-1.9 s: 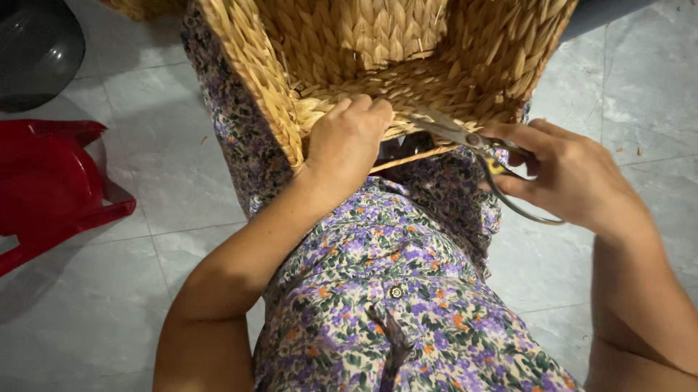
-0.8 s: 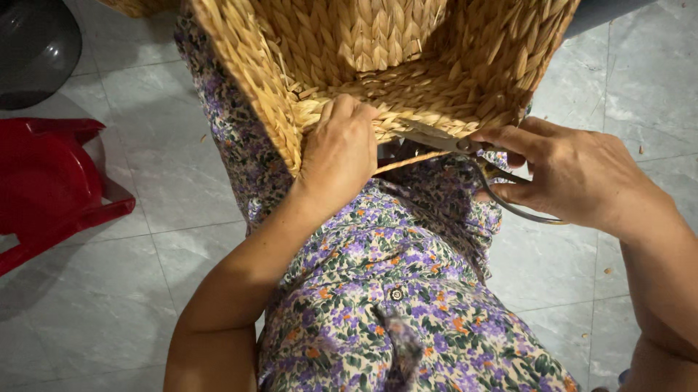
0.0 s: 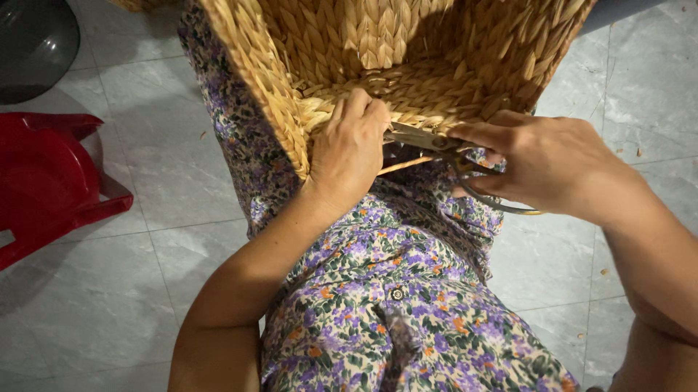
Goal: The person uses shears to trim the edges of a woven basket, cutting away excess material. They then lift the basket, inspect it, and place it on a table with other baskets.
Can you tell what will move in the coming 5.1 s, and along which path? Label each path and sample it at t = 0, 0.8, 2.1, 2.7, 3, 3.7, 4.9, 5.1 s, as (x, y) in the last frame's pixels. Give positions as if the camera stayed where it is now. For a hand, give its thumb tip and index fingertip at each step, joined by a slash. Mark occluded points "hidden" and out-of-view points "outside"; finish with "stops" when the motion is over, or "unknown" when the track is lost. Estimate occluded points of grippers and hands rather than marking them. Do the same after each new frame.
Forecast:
woven rectangular basket: (395, 61) (419, 112) (477, 118) (442, 128) (447, 128) (458, 168) (498, 242) (461, 205)
metal shears: (456, 155) (502, 209) (556, 213) (513, 220) (504, 219) (560, 262) (509, 275) (504, 292)
left hand: (380, 121)/(379, 119) (389, 170)/(408, 145) (449, 177)/(444, 175) (412, 183)/(405, 177) (414, 186)/(415, 175) (427, 219)/(450, 191) (441, 211)/(453, 194) (451, 177)/(459, 160)
right hand: (466, 191)/(458, 127) (519, 260)/(521, 183) (581, 250)/(565, 185) (526, 257)/(511, 186) (516, 260)/(501, 186) (569, 306)/(570, 227) (529, 311)/(513, 250) (526, 329)/(510, 270)

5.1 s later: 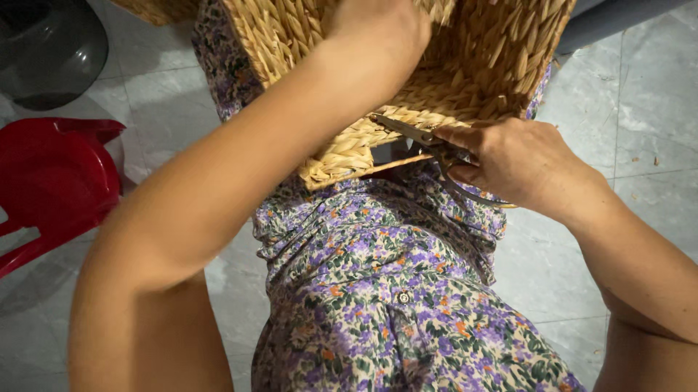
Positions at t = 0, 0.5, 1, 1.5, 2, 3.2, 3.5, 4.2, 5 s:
woven rectangular basket: (401, 71) (386, 80) (382, 90) (380, 85) (378, 82) (382, 80) (384, 81) (377, 77) (378, 77)
metal shears: (438, 148) (413, 152) (409, 160) (405, 156) (401, 156) (396, 135) (398, 128) (416, 137) (406, 135)
left hand: (390, 40)/(397, 29) (349, 105)/(356, 90) (342, 102)/(348, 89) (341, 101)/(347, 88) (339, 98)/(343, 89) (345, 99)/(348, 89) (348, 100)/(354, 89) (338, 86)/(338, 69) (365, 94)/(366, 92)
right hand: (454, 175)/(444, 131) (426, 183)/(421, 136) (421, 187)/(418, 145) (417, 184)/(414, 140) (412, 184)/(410, 138) (405, 162)/(416, 121) (397, 164)/(417, 127) (431, 163)/(427, 121) (413, 173)/(407, 119)

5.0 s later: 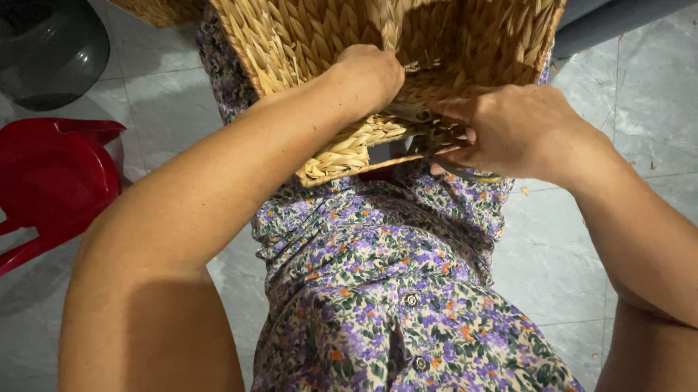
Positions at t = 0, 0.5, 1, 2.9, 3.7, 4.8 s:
woven rectangular basket: (395, 68) (396, 67) (389, 65) (431, 58) (413, 60) (410, 62)
metal shears: (432, 127) (428, 131) (433, 143) (461, 150) (512, 157) (525, 155)
left hand: (381, 86)/(381, 84) (363, 79)/(365, 73) (338, 93)/(342, 77) outside (387, 81)/(394, 69) (385, 76)/(386, 60)
right hand: (440, 168)/(432, 109) (438, 152)/(432, 119) (445, 175)/(439, 130) (479, 186)/(472, 136) (518, 185)/(519, 133) (536, 187)/(540, 138)

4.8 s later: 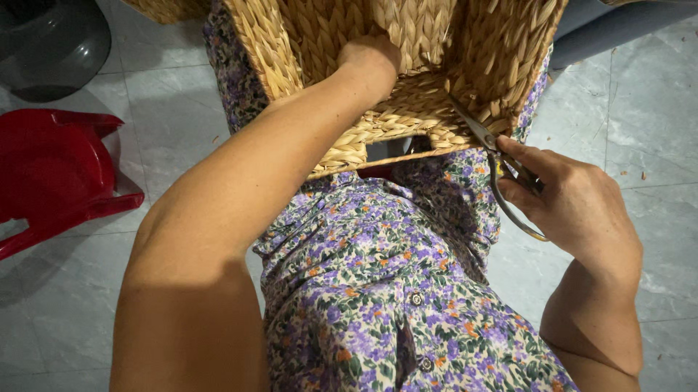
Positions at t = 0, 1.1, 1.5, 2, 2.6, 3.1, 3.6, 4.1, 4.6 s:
woven rectangular basket: (399, 71) (400, 71) (398, 71) (404, 72) (407, 66) (411, 66) (409, 65) (413, 75) (410, 75)
metal shears: (494, 156) (490, 157) (490, 159) (488, 157) (439, 134) (408, 109) (406, 112) (468, 153) (461, 153)
left hand: (376, 82)/(377, 68) (376, 73)/(377, 58) (371, 76)/(367, 65) (374, 75)/(381, 60) (372, 74)/(380, 59) (377, 70)/(384, 56) (380, 70)/(386, 58) (389, 72)/(396, 61) (385, 73)/(391, 61)
right hand: (504, 185)/(507, 141) (500, 189)/(502, 146) (498, 190)/(499, 148) (497, 183)/(493, 142) (446, 158)/(444, 95) (422, 128)/(439, 103) (412, 131)/(419, 111) (481, 177)/(475, 137) (470, 181)/(468, 139)

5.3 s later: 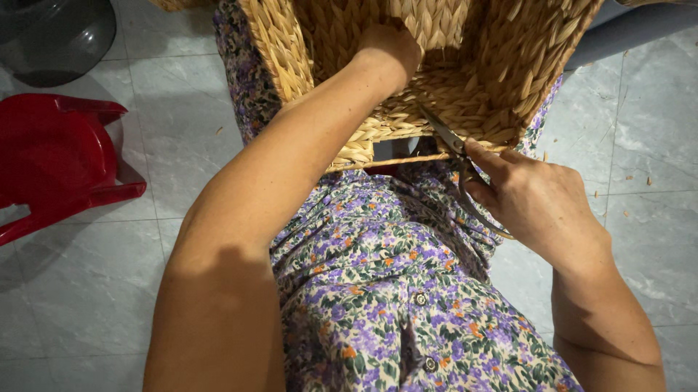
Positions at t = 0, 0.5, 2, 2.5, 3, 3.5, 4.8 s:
woven rectangular basket: (418, 71) (421, 71) (415, 71) (411, 70) (416, 60) (417, 57) (400, 53)
metal shears: (461, 156) (465, 156) (462, 156) (462, 156) (430, 131) (405, 102) (539, 161)
left hand: (394, 66)/(399, 54) (385, 52)/(386, 41) (372, 67)/(372, 59) (366, 73)/(365, 67) (372, 59)/(372, 53) (375, 54)/(375, 49) (446, 79)/(464, 70)
right hand: (468, 183)/(472, 144) (470, 184)/(475, 140) (466, 184)/(471, 141) (466, 183)/(473, 141) (441, 163)/(440, 107) (412, 125)/(440, 101) (541, 197)/(554, 147)

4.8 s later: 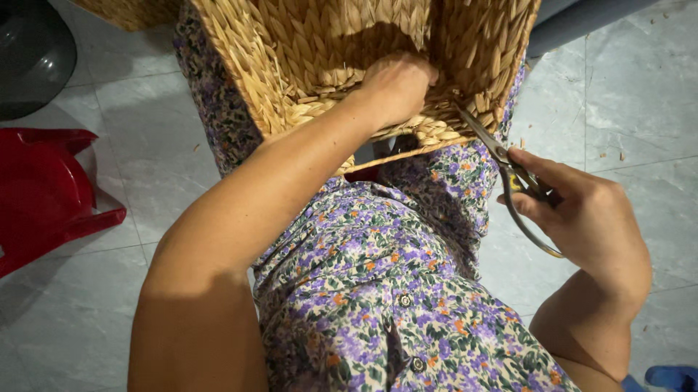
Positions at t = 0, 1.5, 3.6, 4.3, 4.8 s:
woven rectangular basket: (369, 68) (368, 60) (327, 8) (381, 46) (370, 51)
metal shears: (506, 168) (514, 151) (534, 170) (492, 117) (491, 126)
left hand: (415, 90)/(431, 80) (437, 91)/(434, 83) outside outside (417, 1)/outside
right hand: (511, 201)/(519, 153) (520, 175)/(529, 128) (524, 188)/(538, 139) (492, 149)/(508, 104) (492, 155)/(504, 114)

